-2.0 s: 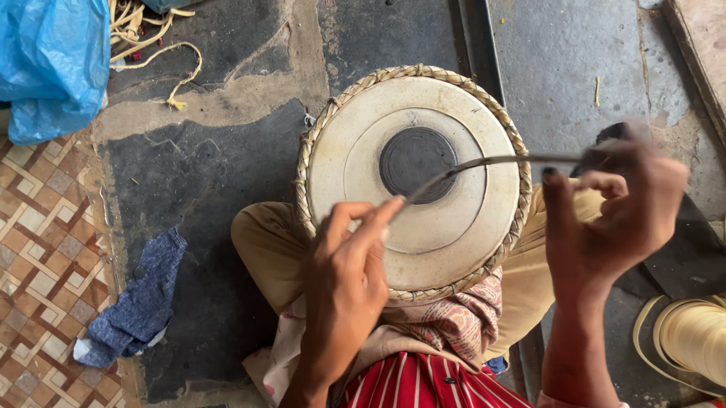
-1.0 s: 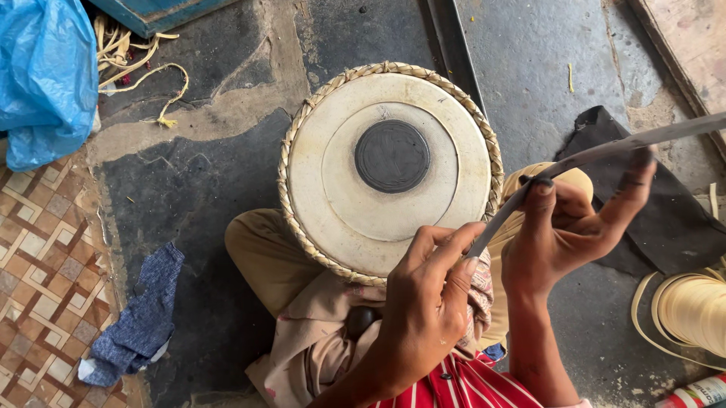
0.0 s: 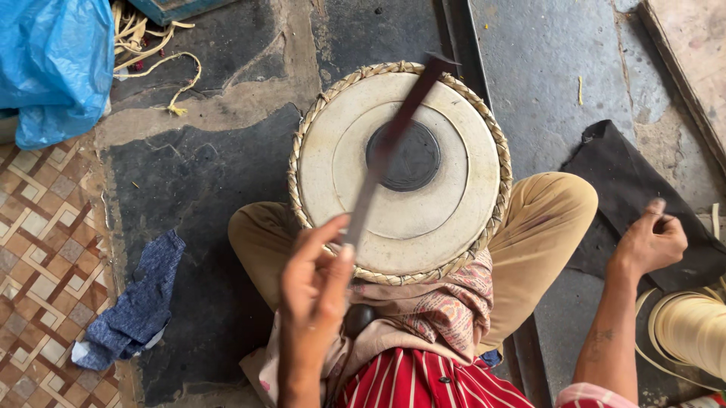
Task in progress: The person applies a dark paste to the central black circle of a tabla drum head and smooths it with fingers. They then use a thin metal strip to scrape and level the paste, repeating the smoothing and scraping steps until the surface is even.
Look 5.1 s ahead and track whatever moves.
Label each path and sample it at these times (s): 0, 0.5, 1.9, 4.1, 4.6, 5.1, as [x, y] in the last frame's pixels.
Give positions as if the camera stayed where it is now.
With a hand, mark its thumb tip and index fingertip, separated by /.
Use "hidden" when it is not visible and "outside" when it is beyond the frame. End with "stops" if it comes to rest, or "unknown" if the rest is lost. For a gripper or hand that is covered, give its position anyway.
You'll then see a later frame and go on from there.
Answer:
tabla drum with braided rim: [399, 172] [399, 172] [399, 172] [405, 188] stops
thin flexible metal strip: [386, 147] [336, 147] [269, 147] hidden hidden hidden
left hand: [348, 250]/[350, 221] [318, 240]/[310, 212] [272, 197]/[263, 179] [352, 121]/[364, 83] [359, 138]/[366, 93] [353, 135]/[359, 101]
right hand: [676, 176]/[653, 202] [584, 199]/[640, 191] [659, 208]/[658, 203] [489, 289]/[495, 229] [418, 230]/[433, 178] [420, 227]/[436, 175]

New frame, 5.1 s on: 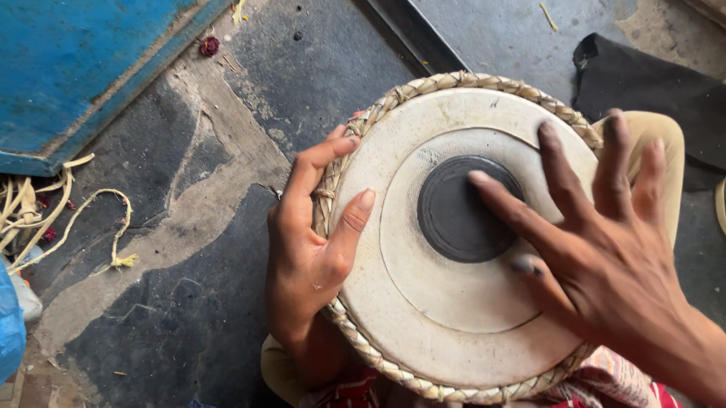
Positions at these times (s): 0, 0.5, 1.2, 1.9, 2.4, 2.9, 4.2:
tabla drum with braided rim: [470, 236] [494, 213] [508, 224] [505, 227] [511, 212] [513, 217] [503, 203]
left hand: [363, 196]/[348, 150] [323, 190]/[281, 161] [377, 207]/[359, 167] [383, 207]/[374, 177] [334, 219]/[308, 200] [400, 208]/[385, 170] [322, 252]/[309, 239]
right hand: [504, 263]/[483, 189] [599, 208]/[568, 156] [494, 294]/[451, 220] [502, 281]/[459, 209] [599, 281]/[586, 207] [494, 329]/[457, 243] [600, 260]/[568, 182]

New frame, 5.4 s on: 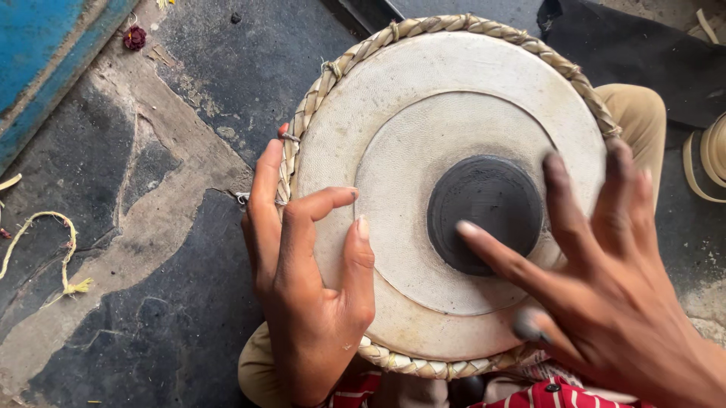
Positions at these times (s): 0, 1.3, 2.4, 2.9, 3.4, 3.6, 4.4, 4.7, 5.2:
tabla drum with braided rim: [451, 195] [449, 217] [446, 219] [448, 222] [447, 223] [446, 225] [428, 195] [427, 194] [438, 204]
left hand: [355, 227]/[341, 197] [237, 270]/[181, 244] [335, 222]/[310, 194] [327, 221]/[306, 199] [321, 221]/[307, 210] [320, 218]/[307, 211] [280, 171]/[259, 153] [242, 221]/[225, 222] [239, 236]/[231, 236]
right hand: [502, 309]/[473, 235] [543, 200]/[511, 155] [509, 257]/[464, 199] [500, 303]/[455, 220] [496, 305]/[462, 232] [514, 268]/[493, 181] [459, 214]/[441, 142] [484, 234]/[505, 158] [488, 222]/[554, 135]

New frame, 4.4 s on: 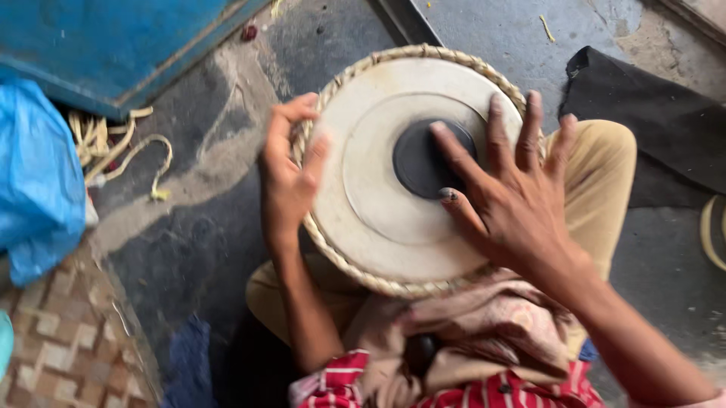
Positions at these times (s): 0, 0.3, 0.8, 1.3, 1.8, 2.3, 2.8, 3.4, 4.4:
thin flexible metal strip: hidden hidden hidden [146, 251] [518, 286] [553, 261] [565, 252] [618, 216] [507, 216]
left hand: [318, 129]/[307, 113] [288, 181]/[276, 178] [282, 192]/[276, 191] [186, 258]/[176, 253] [491, 346]/[475, 308] [521, 327]/[506, 308] [521, 317]/[506, 297] [514, 278]/[527, 237] [420, 291]/[438, 231]
right hand: [445, 198]/[440, 137] [464, 221]/[483, 156] [464, 206]/[513, 138] [513, 258]/[531, 197] [542, 308]/[483, 272] [533, 273]/[521, 262] [547, 265]/[534, 258] [588, 222]/[595, 222] [558, 211]/[574, 178]

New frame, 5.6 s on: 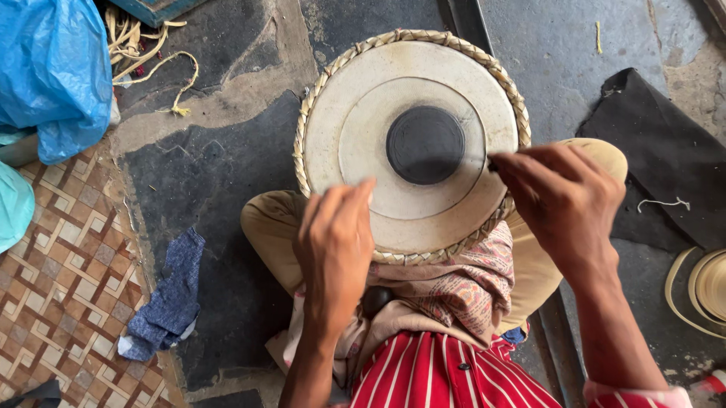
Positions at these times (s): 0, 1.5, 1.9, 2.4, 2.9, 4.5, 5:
tabla drum with braided rim: [412, 146] [412, 146] [412, 146] [412, 146] [412, 146] [421, 171] [423, 170]
thin flexible metal strip: [437, 160] [431, 118] [448, 180] [565, 174] [586, 187] [591, 240] [591, 240]
left hand: [364, 196]/[368, 175] [361, 155]/[370, 137] [378, 217]/[386, 197] [455, 246]/[455, 227] [489, 260]/[489, 242] [343, 123]/[344, 81] [342, 116]/[339, 78]
right hand: [497, 163]/[497, 154] [495, 149]/[484, 134] [519, 197]/[524, 179] [504, 210]/[608, 165] [652, 205]/[705, 197] unknown

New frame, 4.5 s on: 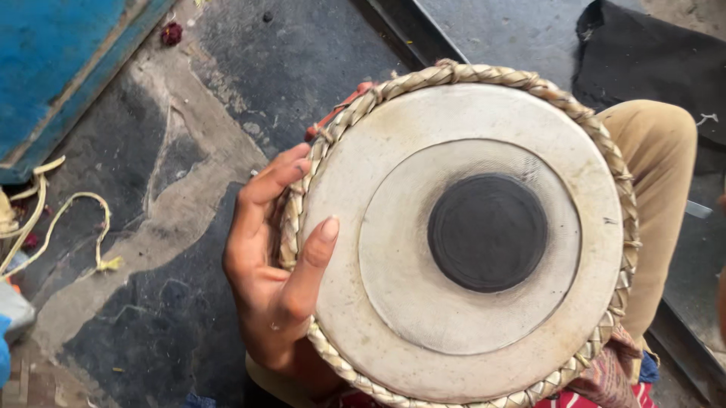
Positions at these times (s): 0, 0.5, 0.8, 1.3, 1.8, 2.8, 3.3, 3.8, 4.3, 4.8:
tabla drum with braided rim: [461, 240] [459, 236] [458, 237] [456, 238] [460, 237] [462, 238] [460, 239] [457, 237] [462, 232] [450, 229]
left hand: [329, 224]/[302, 166] [323, 215]/[293, 166] [322, 214]/[289, 167] [327, 219]/[309, 173] [323, 217]/[316, 202] [313, 223]/[309, 215] [311, 220]/[307, 218] [309, 217]/[307, 216] [305, 208]/[302, 206] [296, 208]/[290, 210]

